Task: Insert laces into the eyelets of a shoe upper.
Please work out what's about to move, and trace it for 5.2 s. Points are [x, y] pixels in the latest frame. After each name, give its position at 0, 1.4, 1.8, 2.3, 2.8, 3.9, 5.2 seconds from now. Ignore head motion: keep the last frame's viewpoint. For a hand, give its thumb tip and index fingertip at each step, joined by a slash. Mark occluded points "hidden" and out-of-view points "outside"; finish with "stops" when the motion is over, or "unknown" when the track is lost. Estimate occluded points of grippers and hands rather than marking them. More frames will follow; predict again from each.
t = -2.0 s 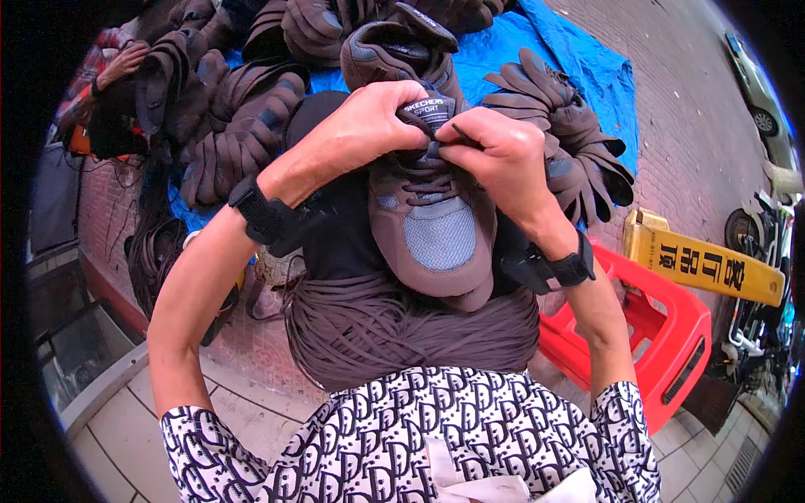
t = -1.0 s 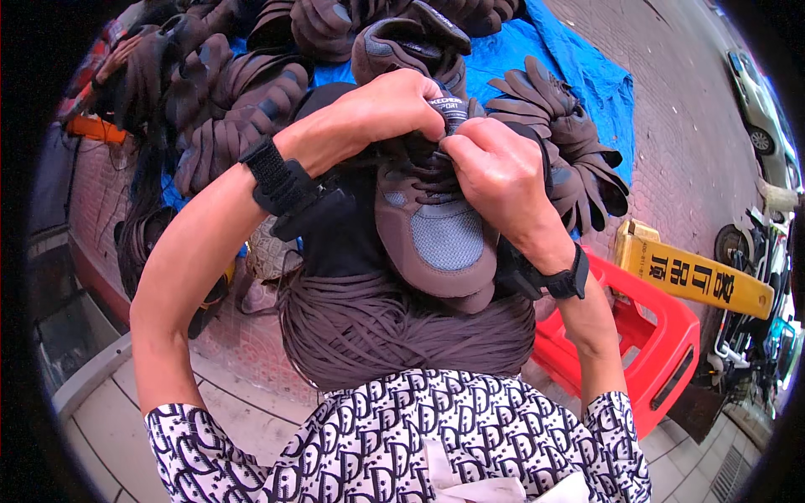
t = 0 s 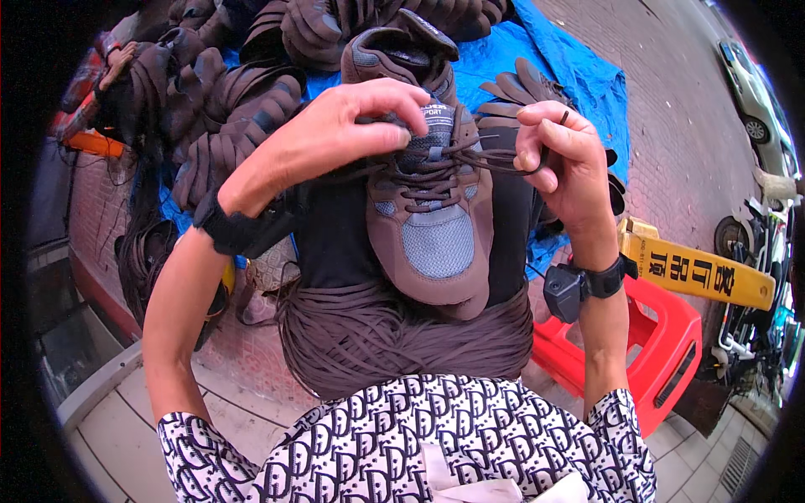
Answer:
brown and blue-grey shoe upper: [429, 211] [436, 211] [436, 211] [437, 211] [439, 209] [445, 206] [433, 206]
left hand: [398, 145]/[415, 126] [428, 149]/[440, 117] [429, 145]/[441, 113] [431, 142]/[441, 111] [426, 140]/[442, 113] [434, 141]/[449, 108] [417, 137]/[442, 122]
right hand: [542, 126]/[519, 114] [464, 156]/[474, 152] [472, 149]/[482, 150] [466, 142]/[477, 150] [463, 154]/[468, 155] [467, 151]/[468, 123] [467, 134]/[455, 121]

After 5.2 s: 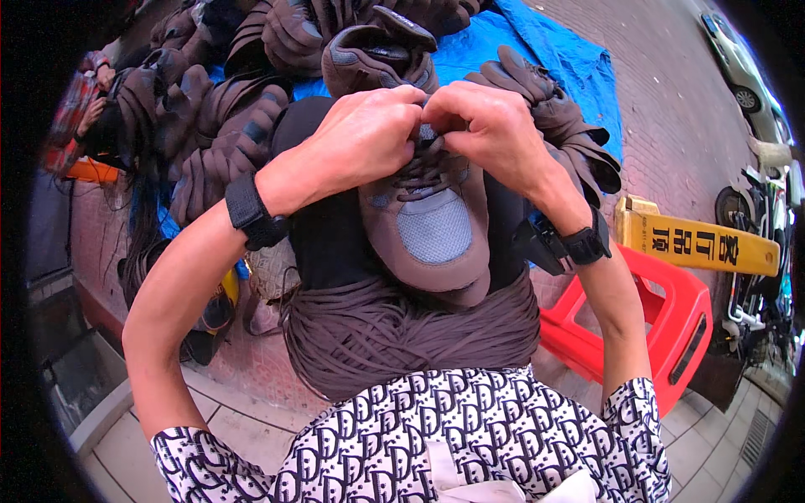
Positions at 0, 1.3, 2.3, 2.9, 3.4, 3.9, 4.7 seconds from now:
brown shoelace: [420, 176] [418, 170] [427, 165] [425, 160] [410, 176] [419, 180] [419, 174]
left hand: [400, 137]/[424, 119] [406, 116]/[433, 100] [392, 106]/[401, 105] [296, 82]/[315, 87] [111, 169]/[125, 159] [135, 170]/[148, 155] [137, 176]/[146, 161]
right hand: [450, 128]/[435, 116] [428, 116]/[412, 105] [457, 134]/[462, 131] [549, 73]/[555, 71] [626, 63]/[624, 64] [649, 108]/[645, 107] [462, 163]/[464, 159]

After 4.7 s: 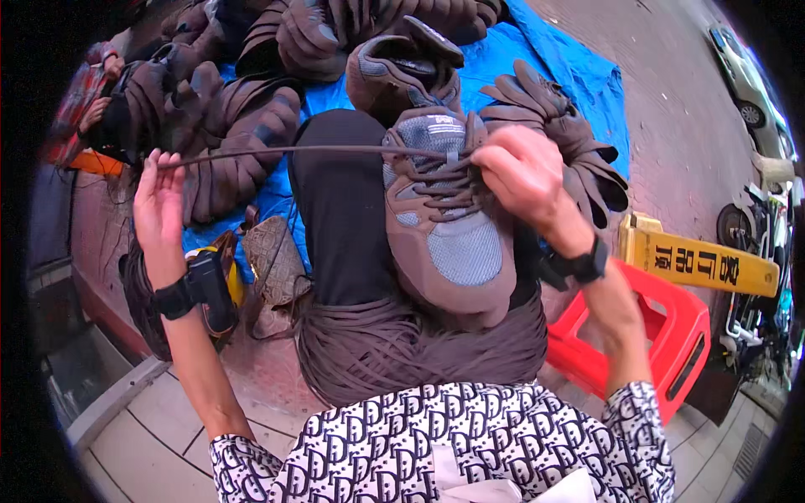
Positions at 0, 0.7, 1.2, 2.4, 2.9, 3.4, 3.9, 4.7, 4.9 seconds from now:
brown and blue-grey shoe upper: [449, 214] [449, 214] [449, 214] [449, 208] [445, 207] [443, 207] [444, 208] [430, 202] [429, 201]
brown shoelace: [443, 179] [441, 175] [442, 178] [445, 173] [442, 172] [440, 172] [438, 172] [421, 168] [420, 167]
left hand: [149, 158]/[159, 144] [126, 175]/[135, 152] [181, 157]/[190, 144] [387, 148]/[387, 140] [386, 146]/[384, 139] [379, 146]/[377, 141] [386, 148]/[389, 140] [371, 153]/[386, 143] [369, 146]/[389, 125]
right hand: [486, 170]/[489, 166] [555, 144]/[560, 136] [593, 157]/[600, 154] [561, 97]/[547, 85] [643, 125]/[629, 109] [676, 128]/[663, 106] [657, 133]/[645, 112] [579, 132]/[561, 127] [542, 134]/[526, 133]

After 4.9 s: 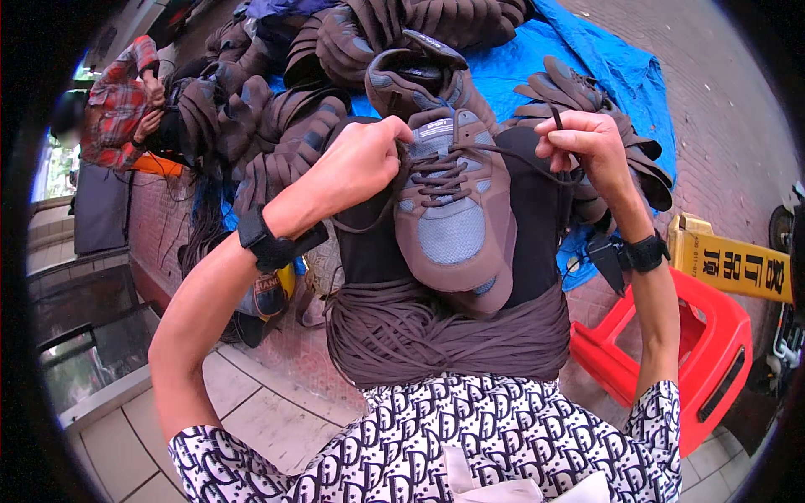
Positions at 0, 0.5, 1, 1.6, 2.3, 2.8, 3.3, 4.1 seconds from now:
brown and blue-grey shoe upper: [449, 205] [449, 206] [444, 211] [441, 208] [444, 212] [446, 215] [449, 222] [448, 224]
brown shoelace: [438, 172] [440, 174] [432, 178] [430, 177] [434, 183] [438, 190] stops
left hand: [389, 156]/[408, 135] [399, 157]/[412, 135] [397, 159]/[385, 163] [412, 151]/[409, 146] [442, 135]/[445, 137] [451, 147]/[453, 154] [443, 157]/[437, 153] [425, 160]/[419, 158]
right hand: [557, 130]/[542, 130] [558, 144]/[543, 141] [526, 134]/[516, 137] [484, 137]/[482, 125] [480, 135]/[485, 134] [480, 150]/[481, 142] [481, 151]/[467, 121] [479, 155]/[462, 125]

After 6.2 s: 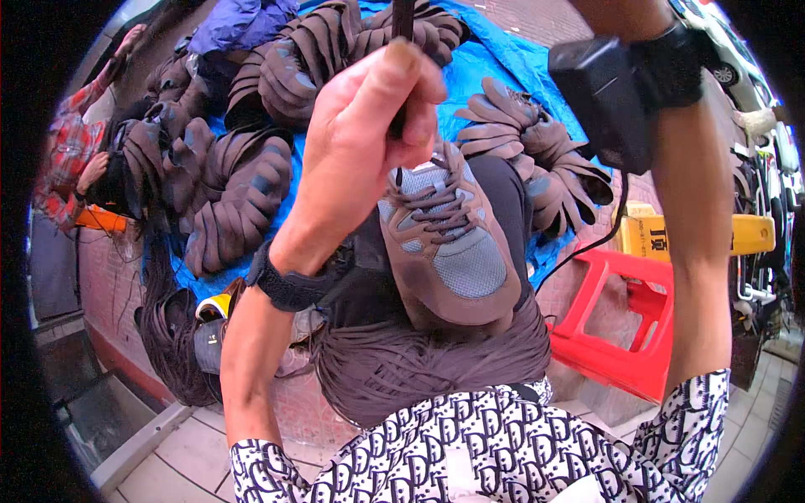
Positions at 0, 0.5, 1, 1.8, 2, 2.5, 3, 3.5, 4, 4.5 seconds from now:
brown and blue-grey shoe upper: [450, 241] [450, 241] [450, 241] [450, 241] [450, 241] [450, 241] [441, 224] [437, 201] [388, 85] [381, 82]
brown shoelace: [430, 195] [423, 163] [396, 141] [404, 122] [396, 127] [394, 138] [431, 137] [412, 162] hidden hidden
brown and blue-grey shoe upper: [472, 333] [472, 333] [472, 333] [472, 333] [472, 333] [472, 333] [472, 333] [472, 333] [419, 217] [399, 213]
left hand: [410, 52]/[428, 111] [423, 146]/[424, 104] [400, 116]/[417, 128] [386, 126]/[395, 123] [378, 126]/[388, 130] [386, 125]/[409, 129] [389, 160]/[393, 142] [411, 230]/[427, 193] [348, 33]/[344, 25] [333, 46]/[323, 37]

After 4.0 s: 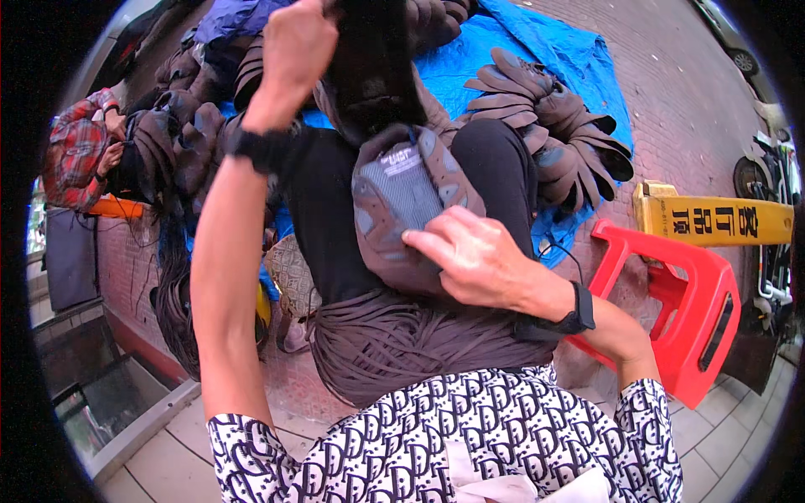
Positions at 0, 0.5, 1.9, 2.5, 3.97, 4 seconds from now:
brown and blue-grey shoe upper: [375, 63] [366, 61] [452, 92] stops
brown and blue-grey shoe upper: [409, 207] [388, 201] [415, 197] stops
brown shoelace: hidden hidden [483, 271] [525, 135] [461, 212] [459, 212]
left hand: [333, 10]/[329, 2] [315, 26]/[305, 17] [466, 270]/[475, 255] [411, 157]/[419, 172] [456, 292]/[471, 253] [454, 284]/[469, 247]
right hand: [446, 261]/[416, 237] [437, 237]/[413, 223] [496, 280]/[503, 273] [621, 156]/[618, 144] [473, 215]/[475, 207] [470, 213]/[473, 206]

